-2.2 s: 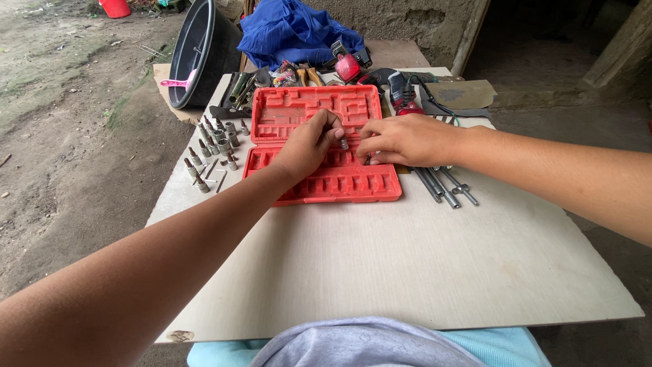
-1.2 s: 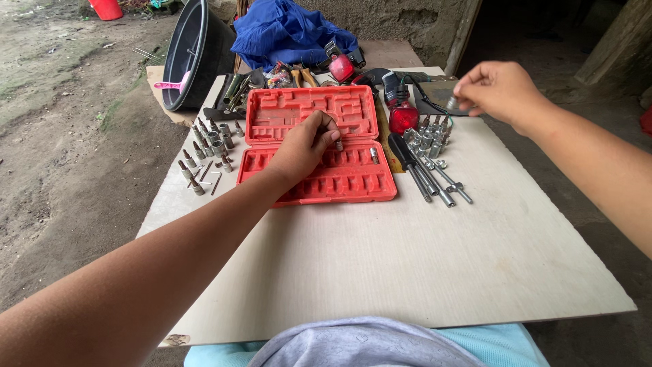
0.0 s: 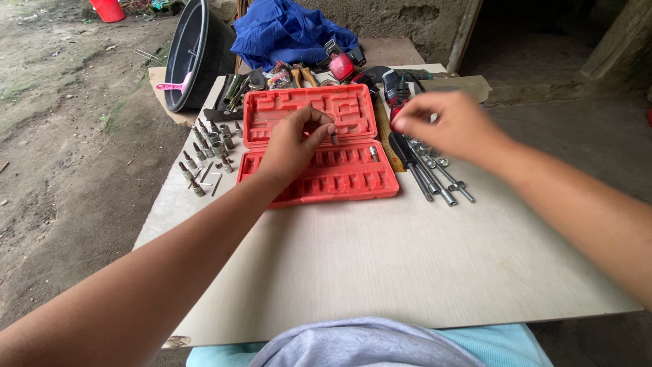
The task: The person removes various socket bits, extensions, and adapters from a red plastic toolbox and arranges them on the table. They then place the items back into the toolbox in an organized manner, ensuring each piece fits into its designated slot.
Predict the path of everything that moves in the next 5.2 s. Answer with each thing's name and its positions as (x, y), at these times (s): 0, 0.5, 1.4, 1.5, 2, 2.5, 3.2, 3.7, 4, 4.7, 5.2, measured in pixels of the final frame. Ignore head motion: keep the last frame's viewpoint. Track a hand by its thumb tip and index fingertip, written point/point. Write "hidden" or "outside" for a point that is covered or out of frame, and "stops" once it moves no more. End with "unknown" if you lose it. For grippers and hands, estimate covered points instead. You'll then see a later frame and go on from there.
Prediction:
steel socket bit: (334, 138) (185, 86) (192, 151) (191, 152) hidden hidden hidden hidden hidden hidden hidden
short chrome socket bit: (374, 153) (374, 153) (374, 153) (374, 153) hidden hidden hidden (374, 150) (377, 112) (463, 146) (454, 147)
left hand: (331, 127)/(326, 126) (169, 67)/(172, 71) (186, 136)/(186, 134) (185, 137)/(186, 134) (257, 141)/(254, 131) (304, 195)/(297, 180) (305, 195)/(297, 181) (309, 196)/(300, 180) (308, 197)/(301, 180) (304, 192)/(301, 177) (303, 191)/(300, 179)
right hand: (401, 127)/(401, 125) (368, 164)/(367, 162) (382, 147)/(377, 143) (381, 149)/(376, 144) (372, 165)/(374, 156) (373, 172)/(383, 159) (378, 158)/(386, 144) (370, 136)/(384, 143) (372, 101)/(389, 108) (465, 135)/(468, 136) (456, 141)/(460, 139)

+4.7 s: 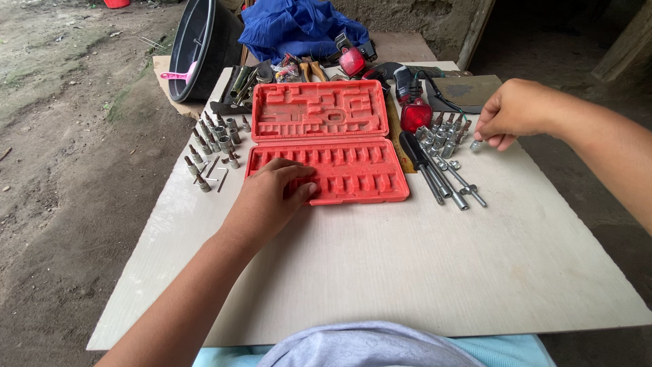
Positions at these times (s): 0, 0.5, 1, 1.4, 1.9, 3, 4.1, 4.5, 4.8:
red plastic toolbox: (323, 141) (323, 141) (323, 141) (322, 143) (321, 143) (431, 7) (420, 44) stops
left hand: (313, 187)/(310, 173) (312, 187)/(309, 174) (293, 180)/(294, 159) (248, 195)/(241, 193) (246, 196)/(253, 196) (299, 131)/(302, 128) (288, 153)/(294, 153) (285, 152)/(288, 147) (276, 129)/(278, 121)
right hand: (479, 135)/(482, 135) (469, 140)/(473, 139) (466, 116)/(480, 119) (399, 165)/(404, 173) (401, 185)/(398, 181) (493, 1)/outside (473, 40)/(471, 55) outside (285, 48)/(286, 53)

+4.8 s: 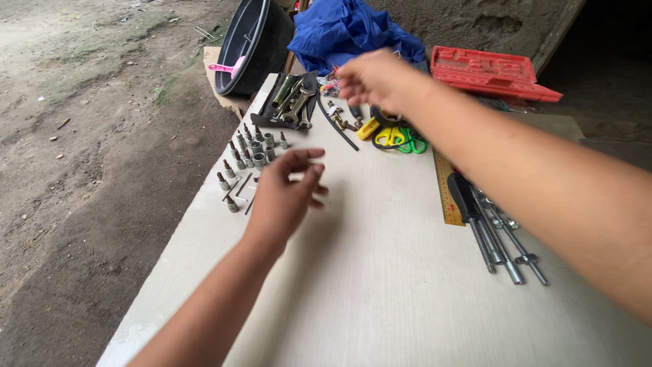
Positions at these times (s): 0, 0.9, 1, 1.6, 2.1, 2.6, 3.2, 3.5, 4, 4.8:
black SKYGO tool pouch: (285, 106) (297, 102) (299, 101) (321, 129) (343, 169) (350, 214) (354, 245) (344, 238) (344, 242) (362, 244)
bunch of open-end wrenches: (296, 102) (303, 96) (305, 97) (330, 124) (354, 162) (363, 208) (360, 229) (348, 202) (368, 194) (412, 173)
brass-coloured tubular socket wrench: (282, 91) (283, 92) (283, 95) (304, 117) (327, 149) (331, 191) (328, 217) (328, 203) (342, 194) (394, 171)
left hand: (321, 168)/(324, 157) (256, 112)/(264, 107) (257, 114)/(269, 110) (329, 178)/(330, 155) (331, 219)/(334, 213) (336, 284)/(339, 273) (335, 279)/(340, 266) (323, 278)/(327, 240) (320, 278)/(322, 241) (336, 260)/(332, 232)
right hand: (341, 71)/(341, 76) (330, 112)/(329, 112) (336, 116)/(336, 116) (368, 153)/(366, 157) (388, 210)/(388, 208) (402, 280)/(396, 270) (384, 251)/(389, 234) (330, 235)/(323, 213) (353, 231)/(343, 206) (400, 194)/(416, 186)

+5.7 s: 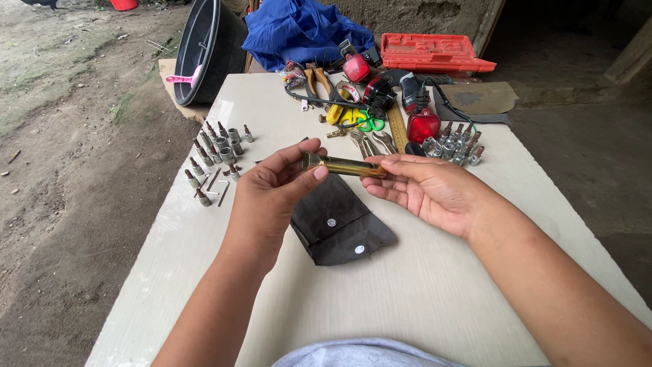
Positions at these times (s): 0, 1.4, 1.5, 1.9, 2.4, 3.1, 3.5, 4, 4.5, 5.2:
black SKYGO tool pouch: (328, 209) (328, 209) (328, 209) (322, 199) (325, 181) (322, 171) (337, 171) (334, 147) stops
brass-coloured tubular socket wrench: (346, 166) (355, 168) (367, 174) (394, 197) (363, 193) (344, 171) (369, 180) hidden hidden hidden
left hand: (323, 172)/(320, 144) (325, 194)/(311, 166) (340, 228)/(317, 191) (327, 230)/(323, 218) (332, 184)/(323, 185) (260, 115)/(278, 136) (298, 140)/(299, 140) (269, 116)/(289, 103) (267, 115)/(285, 113) (276, 120)/(300, 114)
right hand: (387, 159)/(368, 162) (404, 157)/(392, 153) (417, 159)/(403, 157) (448, 185)/(434, 186) (382, 204)/(382, 189) (378, 184)/(378, 170) (375, 194)/(378, 178) (380, 168)/(381, 163) (375, 160)/(368, 160) (361, 149)/(355, 142)

